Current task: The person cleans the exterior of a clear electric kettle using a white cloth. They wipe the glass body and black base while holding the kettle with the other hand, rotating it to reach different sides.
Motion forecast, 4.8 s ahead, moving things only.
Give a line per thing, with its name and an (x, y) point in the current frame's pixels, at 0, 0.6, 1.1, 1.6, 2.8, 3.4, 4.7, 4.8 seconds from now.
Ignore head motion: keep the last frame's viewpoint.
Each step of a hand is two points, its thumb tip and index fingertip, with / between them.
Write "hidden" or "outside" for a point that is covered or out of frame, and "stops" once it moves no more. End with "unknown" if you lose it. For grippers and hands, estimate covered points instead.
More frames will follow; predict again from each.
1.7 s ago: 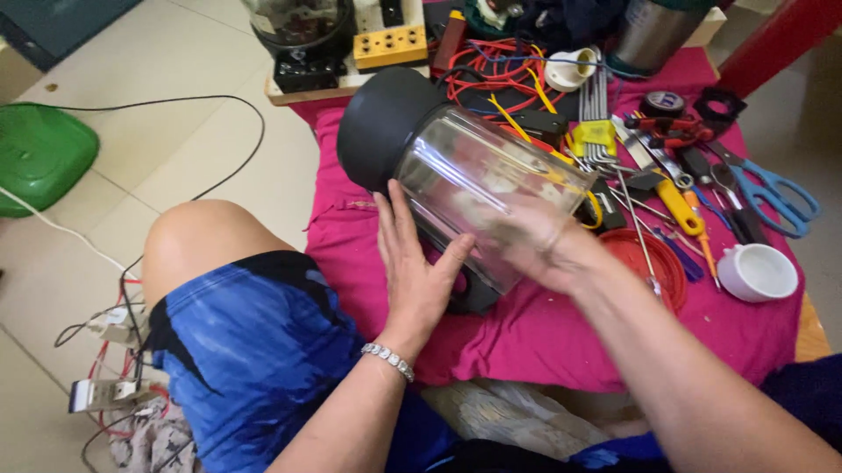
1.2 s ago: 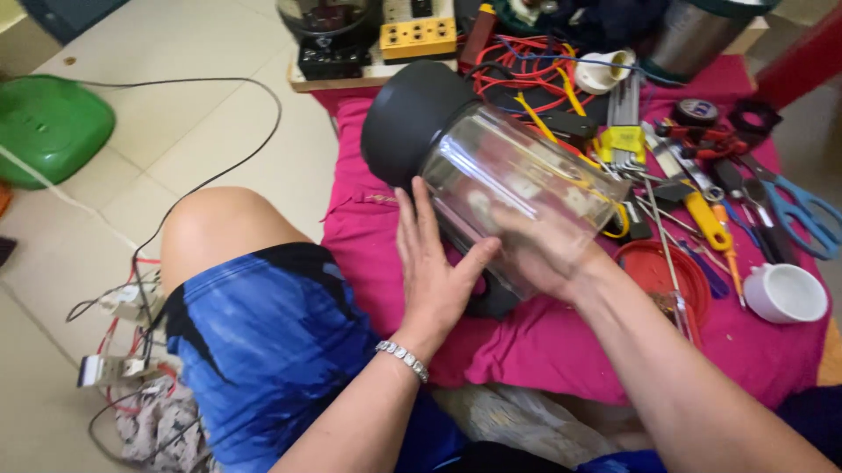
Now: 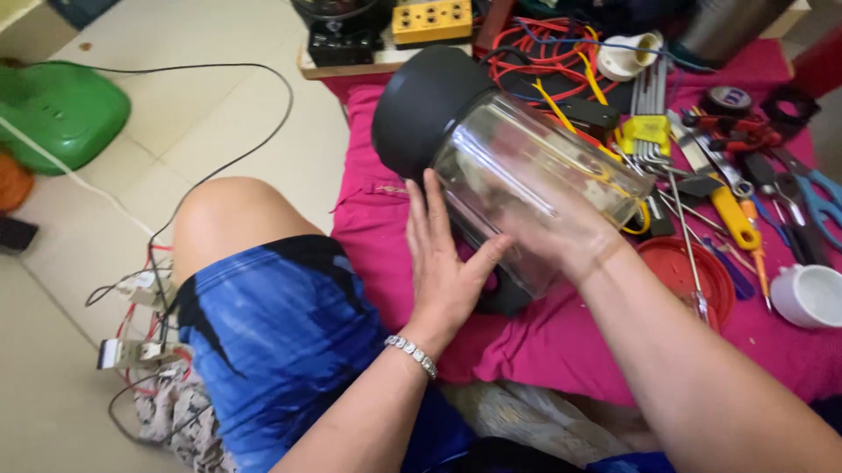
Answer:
clear jug with black base: (508, 168) (505, 169) (511, 168) (508, 167) (509, 166) (514, 168) (529, 162) (528, 162)
small white cloth wad: hidden (549, 235) (536, 215) hidden hidden hidden hidden hidden
left hand: (512, 237)/(425, 167) (514, 238)/(425, 168) (516, 238)/(429, 167) (513, 236)/(425, 165) (513, 236)/(427, 164) (518, 240)/(432, 165) (523, 238)/(446, 170) (522, 237)/(444, 170)
right hand: (503, 189)/(481, 167) (567, 214)/(553, 206) (549, 206)/(539, 179) (482, 139)/(469, 146) (497, 118)/(478, 124) (512, 127)/(500, 129) (579, 159)/(561, 153) (554, 133)/(532, 126)

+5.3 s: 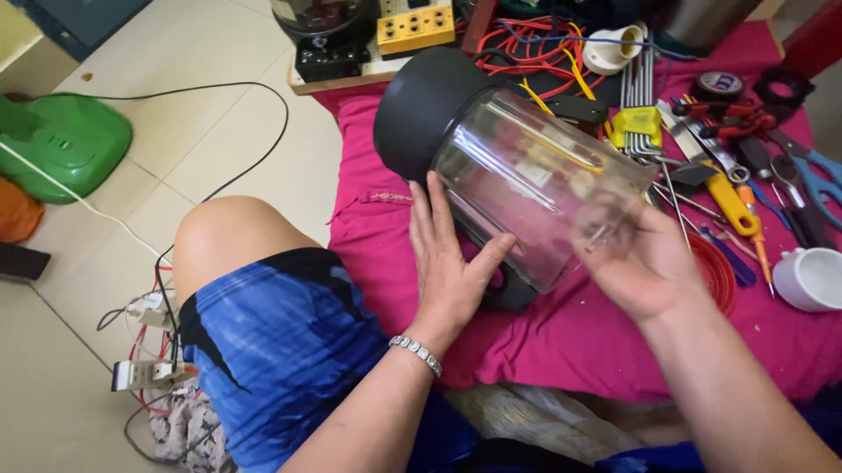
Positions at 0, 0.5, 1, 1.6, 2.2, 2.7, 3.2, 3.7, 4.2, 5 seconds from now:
clear jug with black base: (508, 167) (511, 172) (507, 172) (492, 165) (495, 166) (491, 168) (490, 169) (477, 169) (489, 169) (490, 167)
small white cloth wad: (595, 213) (566, 201) (561, 225) hidden hidden hidden hidden (515, 247) (524, 250) (539, 254)
left hand: (512, 239)/(430, 178) (518, 239)/(432, 174) (515, 240)/(429, 173) (501, 237)/(415, 171) (503, 240)/(420, 173) (499, 241)/(416, 173) (502, 241)/(417, 175) (490, 240)/(404, 175) (499, 245)/(417, 175) (502, 246)/(417, 183)
right hand: (625, 196)/(614, 184) (581, 198)/(578, 199) (574, 216)/(561, 216) (507, 176)/(483, 157) (490, 180)/(478, 161) (430, 175)/(432, 168) (521, 235)/(511, 244) (515, 250)/(507, 235) (491, 209)/(474, 204) (555, 261)/(535, 245)

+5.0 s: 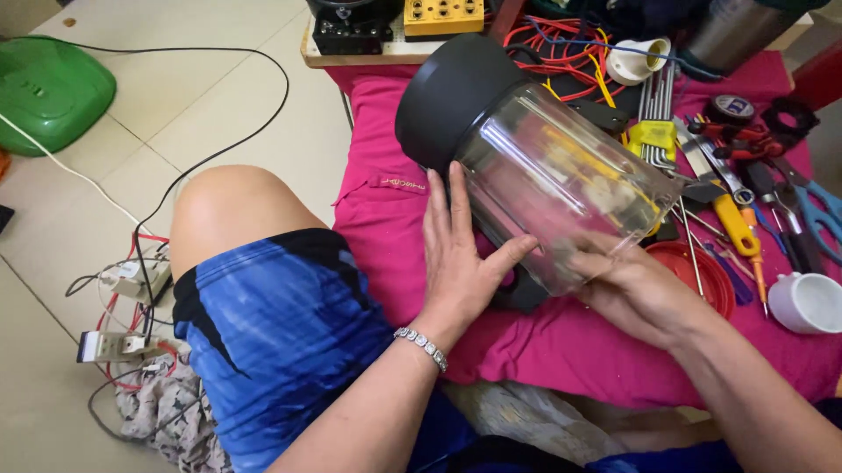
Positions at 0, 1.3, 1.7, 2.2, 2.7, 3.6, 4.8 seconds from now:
small white cloth wad: (563, 254) (571, 234) (550, 220) (586, 192) (522, 212) (527, 230) hidden
right hand: (579, 262)/(559, 245) (588, 235)/(577, 219) (556, 223)/(551, 184) (613, 211)/(600, 195) (531, 217)/(533, 203) (543, 237)/(540, 221) (575, 145)/(556, 124)

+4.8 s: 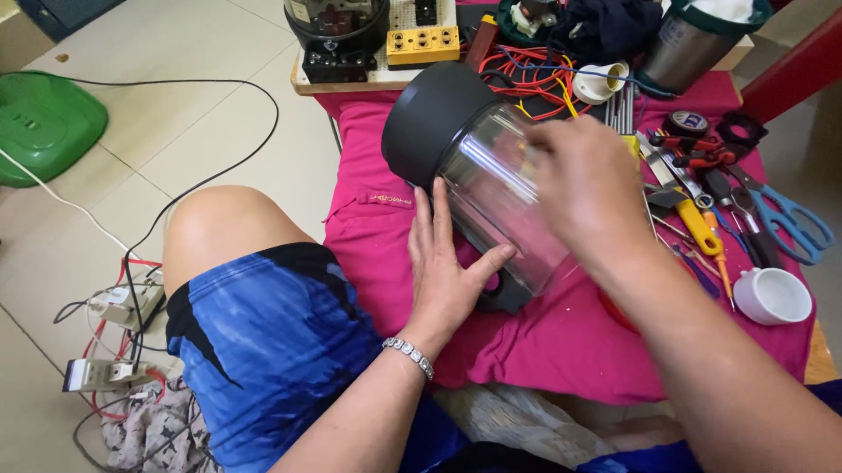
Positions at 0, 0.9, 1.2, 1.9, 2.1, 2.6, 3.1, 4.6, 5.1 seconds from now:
clear jug with black base: (505, 175) (534, 169) (534, 168) (525, 173) (525, 173) (529, 177) (528, 176) (524, 169) (516, 168)
small white cloth wad: hidden (642, 210) (559, 291) hidden hidden hidden hidden hidden hidden
left hand: (514, 248)/(436, 175) (579, 258)/(505, 174) (573, 257)/(502, 174) (542, 247)/(462, 171) (540, 250)/(462, 172) (544, 251)/(464, 173) (544, 251)/(465, 173) (544, 254)/(462, 173) (538, 254)/(457, 175)
right hand: (544, 161)/(527, 142) (654, 213)/(642, 209) (570, 287)/(556, 278) (579, 252)/(582, 235) (541, 285)/(532, 270) (542, 267)/(539, 260) (528, 243)/(525, 234) (468, 226)/(474, 188) (517, 264)/(519, 249)

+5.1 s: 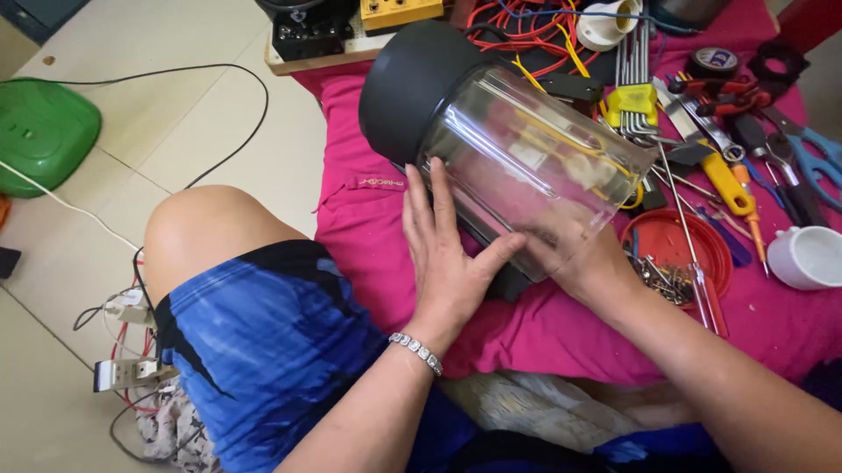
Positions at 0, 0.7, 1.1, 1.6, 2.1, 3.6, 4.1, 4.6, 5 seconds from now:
clear jug with black base: (500, 145) (502, 148) (498, 146) (495, 144) (493, 143) (491, 144) (486, 153) (447, 168) (424, 165)
small white cloth wad: hidden (560, 213) hidden hidden hidden (562, 201) (539, 175) (498, 130) (418, 153)
left hand: (530, 239)/(435, 157) (529, 239)/(436, 157) (523, 240)/(430, 156) (521, 237)/(427, 155) (522, 235)/(426, 154) (521, 236)/(428, 156) (480, 217)/(384, 167) (330, 182)/(340, 160) (349, 191)/(331, 156)
right hand: (517, 244)/(519, 227) (526, 217)/(541, 203) (483, 182)/(484, 179) (468, 167)/(470, 149) (545, 217)/(557, 222) (555, 213)/(561, 206) (577, 137)/(549, 132) (505, 136)/(478, 108) (427, 157)/(409, 132)

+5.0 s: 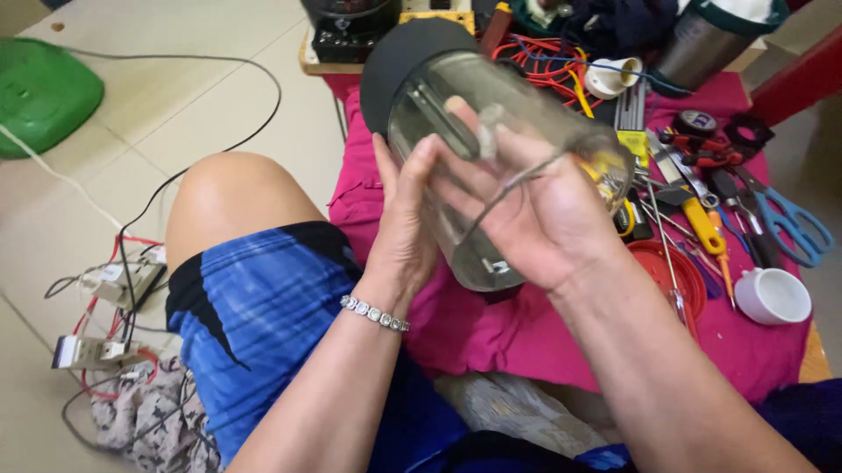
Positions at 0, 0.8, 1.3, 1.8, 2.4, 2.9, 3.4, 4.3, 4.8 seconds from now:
clear jug with black base: (484, 147) (524, 140) (476, 174) (479, 174) (485, 175) (489, 178) (498, 177) (496, 181) (489, 175)
small white cloth wad: (488, 131) (492, 151) hidden hidden hidden hidden hidden hidden hidden
left hand: (424, 156)/(380, 139) (443, 158)/(469, 150) (412, 165)/(433, 166) (417, 185)/(430, 180) (425, 179)/(451, 173) (429, 169)/(415, 162) (432, 195)/(450, 165) (442, 170)/(426, 162) (431, 193)/(443, 162)
right hand: (500, 133)/(479, 115) (503, 157)/(495, 142) (434, 243)/(439, 238) (432, 233)/(435, 218) (445, 219)/(441, 203) (433, 190)/(444, 185) (445, 192)/(457, 183) (461, 229)/(466, 215) (469, 208)/(483, 189)

